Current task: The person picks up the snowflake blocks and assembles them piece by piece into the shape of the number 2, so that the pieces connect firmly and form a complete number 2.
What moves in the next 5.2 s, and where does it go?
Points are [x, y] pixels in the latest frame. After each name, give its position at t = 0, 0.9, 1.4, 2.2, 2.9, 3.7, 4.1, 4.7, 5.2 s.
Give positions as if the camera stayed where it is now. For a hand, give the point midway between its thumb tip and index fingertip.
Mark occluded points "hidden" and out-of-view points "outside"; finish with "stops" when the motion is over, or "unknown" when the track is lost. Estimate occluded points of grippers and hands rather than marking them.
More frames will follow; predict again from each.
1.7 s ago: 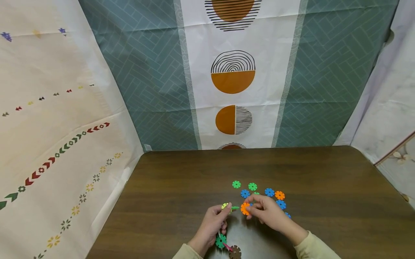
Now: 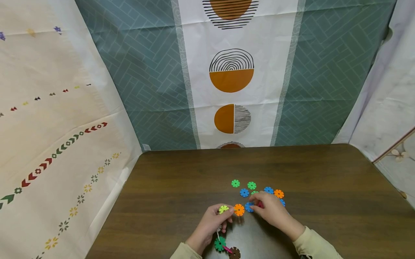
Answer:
orange snowflake block: [239, 210] [239, 210] [238, 209] [240, 209] [241, 212] [237, 212] [232, 211] [231, 213] [233, 217]
blue snowflake block: [249, 207] [249, 208] [249, 208] [249, 208] [249, 211] [245, 211] [240, 209] [238, 211] [238, 212]
left hand: [233, 210] [233, 210] [232, 209] [233, 210] [234, 213] [240, 216] [236, 216] stops
right hand: [247, 205] [248, 209] [249, 207] [249, 211] [247, 214] [242, 213] [244, 201] [241, 195] [244, 201]

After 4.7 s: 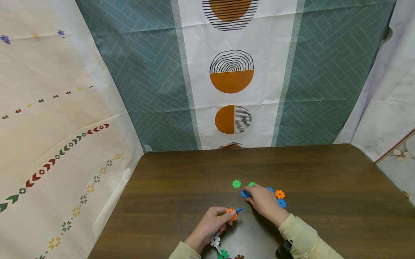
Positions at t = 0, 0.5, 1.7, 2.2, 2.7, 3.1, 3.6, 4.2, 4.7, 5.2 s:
blue snowflake block: [245, 194] [248, 200] [247, 208] [246, 211] stops
blue snowflake block: [287, 215] [287, 215] [287, 215] [287, 215] [287, 215] [287, 215] [286, 214] [285, 214] [280, 210] [264, 209]
right hand: [242, 196] [245, 202] [245, 207] [244, 211] [245, 212] [243, 210] [259, 210] [283, 215] [278, 214] [264, 212]

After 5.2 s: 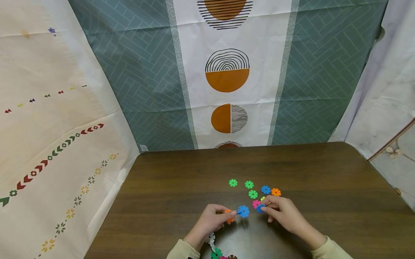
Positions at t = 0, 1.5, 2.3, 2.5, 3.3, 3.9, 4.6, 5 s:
multicolored snowflake block chain: [211, 240] [211, 243] [208, 246] [207, 249] stops
blue snowflake block: [237, 214] [236, 218] [234, 220] stops
blue snowflake block: [243, 212] [243, 216] [242, 219] stops
blue snowflake block: [261, 207] [252, 212] [250, 217] [248, 218] [246, 216] stops
pink snowflake block: [256, 204] [256, 204] [256, 204] [256, 204] [258, 207] [262, 213] [255, 212] [255, 212]
left hand: [233, 217] [233, 220] [240, 221] stops
right hand: [260, 211] [250, 215] [248, 220] [247, 221] [254, 212] [258, 215] [252, 211] [251, 211]

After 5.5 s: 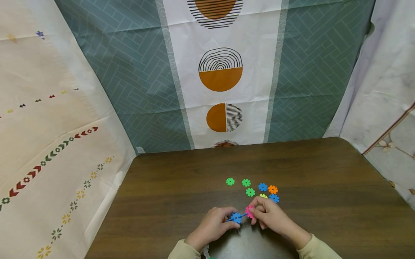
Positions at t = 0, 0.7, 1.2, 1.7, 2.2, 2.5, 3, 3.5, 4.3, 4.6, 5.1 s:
multicolored snowflake block chain: [206, 250] [207, 252] [202, 231] [207, 222] [201, 208] [200, 204] [203, 194] [201, 190] stops
orange snowflake block: [225, 220] hidden hidden [225, 212] [220, 206] [219, 205] [223, 201] stops
blue snowflake block: [230, 219] [230, 221] [230, 215] [231, 210] [227, 208] stops
blue snowflake block: [237, 218] [237, 219] [239, 210] [239, 209] [235, 210] stops
pink snowflake block: [250, 212] [250, 214] [253, 210] [253, 208] [248, 215] [247, 217] [246, 219] [243, 217] stops
blue snowflake block: [274, 199] [274, 199] [274, 199] [274, 199] [274, 199] [274, 199] [274, 199] [274, 199] [274, 199] [269, 203] [255, 208]
left hand: [239, 222] [239, 222] [241, 220] [245, 218] [240, 211] stops
right hand: [247, 211] [247, 214] [251, 211] [251, 209] [248, 216] [247, 220] [244, 223] [266, 202] [273, 204] [268, 205] [253, 207]

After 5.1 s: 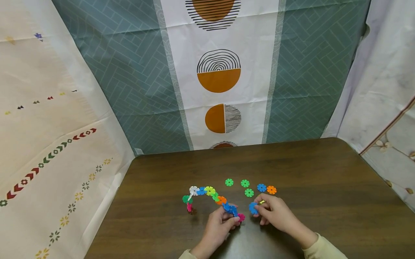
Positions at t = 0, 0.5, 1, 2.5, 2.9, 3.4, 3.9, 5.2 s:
blue snowflake block: [254, 208] [247, 212] [245, 215] [242, 214] [243, 215] [241, 210] [244, 211] [239, 213]
right hand: [252, 207] [245, 212] [241, 215] [240, 214] [240, 214] [241, 211] [241, 217] [251, 208]

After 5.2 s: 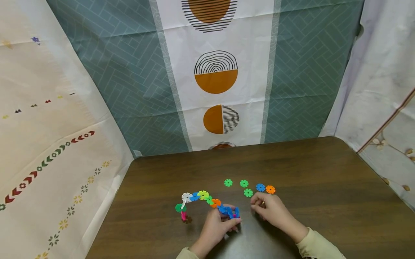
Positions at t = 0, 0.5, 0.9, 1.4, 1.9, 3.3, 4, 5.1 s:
yellow snowflake block: [260, 199] [260, 199] [261, 201] [253, 202] [246, 205] [239, 212] stops
left hand: [238, 215] [236, 216] [236, 216] [237, 216] [238, 216] [239, 225] [239, 225] [235, 221]
right hand: [250, 208] [257, 201] [261, 204] [252, 203] [244, 204] [237, 212] [238, 212] [266, 190]

